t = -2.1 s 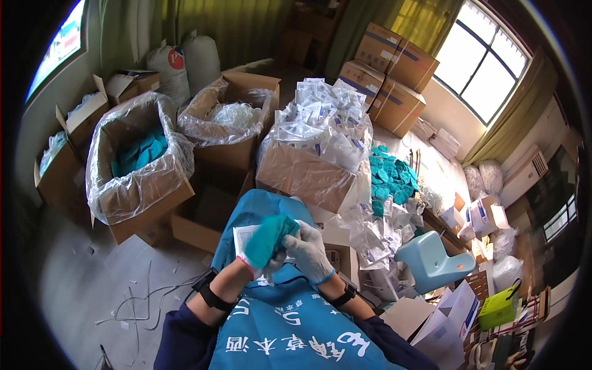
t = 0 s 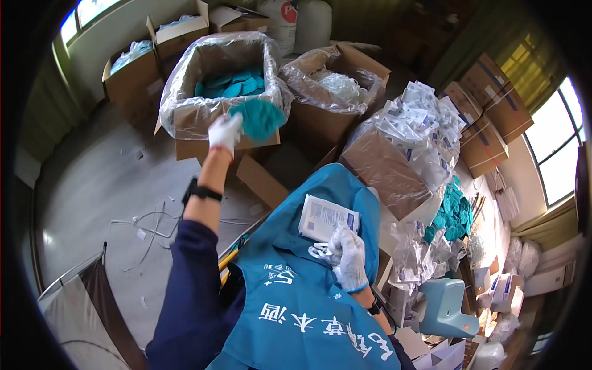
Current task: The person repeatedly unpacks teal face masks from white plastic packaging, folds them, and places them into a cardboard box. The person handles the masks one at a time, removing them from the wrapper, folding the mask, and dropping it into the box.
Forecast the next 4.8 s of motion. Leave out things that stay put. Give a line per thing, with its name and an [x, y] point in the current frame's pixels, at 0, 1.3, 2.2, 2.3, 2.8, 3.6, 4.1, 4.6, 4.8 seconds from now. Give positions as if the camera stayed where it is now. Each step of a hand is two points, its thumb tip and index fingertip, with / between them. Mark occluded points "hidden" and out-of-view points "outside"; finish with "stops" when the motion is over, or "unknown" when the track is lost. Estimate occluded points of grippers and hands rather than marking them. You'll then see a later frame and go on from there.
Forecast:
bunch of white elastic straps: [324, 252] [373, 233] [366, 231] [368, 232] [372, 236] [378, 237] [346, 251] [321, 296] [312, 296]
left hand: [233, 118]/[232, 120] [355, 227]/[355, 231] [346, 203]/[348, 208] [348, 208]/[349, 211] [342, 233]/[349, 221] [348, 245]/[346, 251] [334, 265]/[337, 261] [308, 292]/[298, 288] [293, 289]/[282, 284]
right hand: [342, 225]/[337, 244] [408, 223]/[401, 237] [391, 222]/[386, 234] [393, 222]/[387, 234] [408, 224]/[402, 237] [416, 231]/[407, 236] [348, 253]/[341, 261] [331, 301]/[326, 312] [327, 305]/[323, 312]

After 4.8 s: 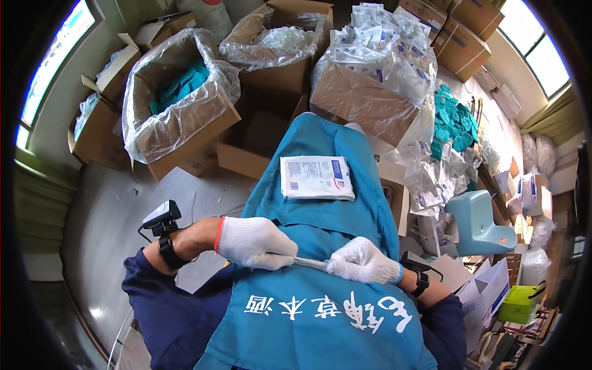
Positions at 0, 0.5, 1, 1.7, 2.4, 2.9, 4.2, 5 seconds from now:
bunch of white elastic straps: [312, 264] [367, 180] [362, 179] [360, 202] [409, 271] [439, 188] [289, 122] hidden
left hand: [286, 264]/[277, 261] [233, 160]/[239, 166] [356, 200]/[347, 189] [347, 228]/[335, 238] [311, 274]/[290, 275] [246, 118]/[248, 127] [286, 111]/[291, 113] [309, 102]/[307, 103]
right hand: [331, 269]/[332, 277] [385, 164]/[379, 172] [379, 161]/[366, 161] [362, 189]/[363, 203] [444, 264]/[434, 265] [441, 185]/[432, 188] [374, 169]/[363, 170] [369, 164]/[360, 166]

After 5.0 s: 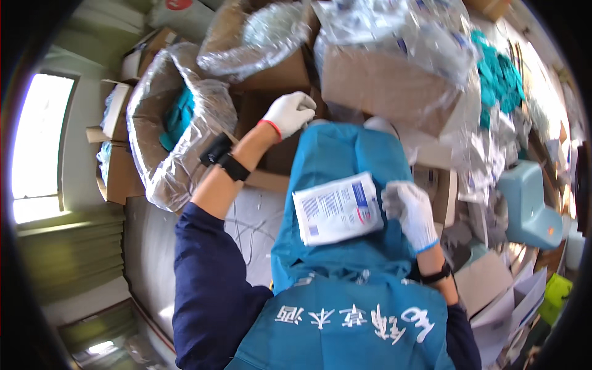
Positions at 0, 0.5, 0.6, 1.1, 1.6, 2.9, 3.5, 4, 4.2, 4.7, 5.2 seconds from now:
white plastic mask packet: [338, 209] [344, 222] [344, 224] [344, 233] [327, 226] [345, 240] [350, 230] [346, 231] [343, 224] [347, 223] [342, 202]
teal face mask: hidden hidden hidden hidden hidden hidden [358, 210] [351, 204] [353, 181] [330, 235] [340, 260]
teal face mask: hidden hidden hidden hidden hidden hidden [359, 250] [357, 241] [362, 231] [356, 230] [372, 234]
left hand: [314, 113]/[314, 111] [356, 194]/[357, 189] [357, 197]/[357, 191] [357, 216]/[352, 213] [375, 266]/[372, 262] [355, 206]/[356, 205] [362, 232]/[349, 239] [338, 202]/[345, 195] [316, 172]/[322, 166] [341, 182]/[350, 175] [361, 228]/[370, 219]
right hand: [402, 185]/[391, 189] [383, 192]/[384, 180] [378, 196]/[381, 184] [374, 211]/[379, 208] [355, 201]/[360, 201] [362, 193]/[368, 193] [364, 183]/[364, 189] [367, 188]/[369, 191] [369, 187]/[371, 191] [366, 183]/[368, 187] [370, 186]/[373, 188]

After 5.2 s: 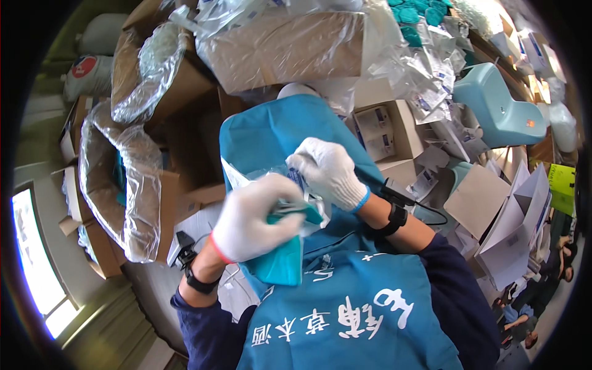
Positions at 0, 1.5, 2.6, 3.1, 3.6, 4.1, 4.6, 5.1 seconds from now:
teal face mask: [278, 257] [209, 197] [293, 120] [284, 126] [254, 131] [258, 141] [233, 192] [262, 153]
teal face mask: [302, 216] [275, 80] [296, 114] [285, 122] [256, 129] [258, 138] [236, 191] [272, 152]
bunch of white elastic straps: hidden [253, 153] [280, 168] [295, 166] [285, 170] [289, 143] [245, 109] [239, 172]
left hand: [287, 215]/[292, 201] [206, 171]/[216, 158] [250, 170]/[252, 162] [267, 136]/[270, 124] [239, 136]/[248, 126] [264, 140]/[276, 142] [241, 195]/[259, 218] [243, 173]/[258, 216]
right hand: [295, 160]/[300, 160] [301, 88]/[295, 84] [316, 98]/[311, 100] [309, 104]/[297, 103] [282, 156]/[286, 168] [293, 100]/[283, 107] [249, 76]/[246, 78] [264, 166]/[246, 160]

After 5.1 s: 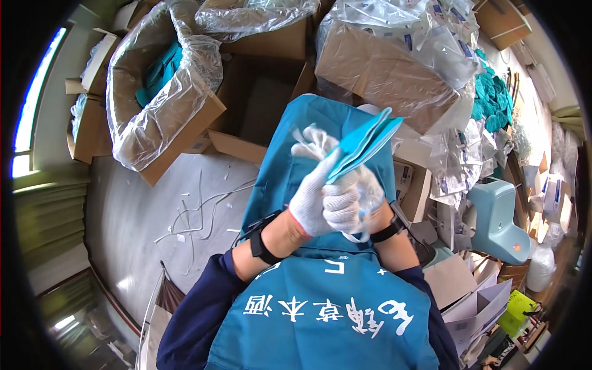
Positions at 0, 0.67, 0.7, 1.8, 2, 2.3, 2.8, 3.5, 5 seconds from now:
teal face mask: [361, 143] [291, 121] [290, 122] [312, 168] [301, 157] [257, 92] hidden hidden hidden
teal face mask: [369, 149] [294, 120] [292, 121] [315, 169] [303, 158] [260, 92] hidden hidden hidden
bunch of white elastic straps: [314, 144] [315, 168] [313, 165] [352, 120] [358, 114] [363, 114] [366, 113] [405, 118] [400, 128]
left hand: [330, 148]/[319, 191] [284, 114]/[282, 108] [284, 114]/[281, 110] [313, 175]/[311, 163] [299, 164]/[297, 162] [255, 107]/[257, 109] [269, 101]/[270, 93] [355, 125]/[360, 113] [368, 166]/[365, 166]
right hand: [346, 154]/[323, 139] [334, 136]/[322, 140] [324, 149]/[316, 157] [369, 108]/[362, 109] [376, 105]/[367, 108] [384, 104]/[375, 109] [387, 105]/[379, 104] [425, 101]/[416, 100] [410, 117]/[400, 115]

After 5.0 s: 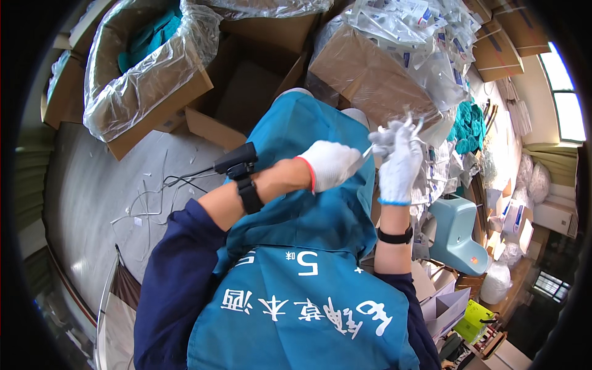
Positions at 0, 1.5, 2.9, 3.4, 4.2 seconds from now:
bunch of white elastic straps: [388, 137] [386, 182] [398, 192] [356, 178] [333, 168]
left hand: [351, 168]/[347, 167] [367, 159]/[370, 180] [252, 123]/[249, 139] [340, 194]/[341, 192] [319, 176]/[312, 173]
right hand: [400, 128]/[391, 125] [419, 144]/[424, 173] [400, 187]/[394, 200] [390, 169]/[360, 161] [370, 171]/[336, 167]

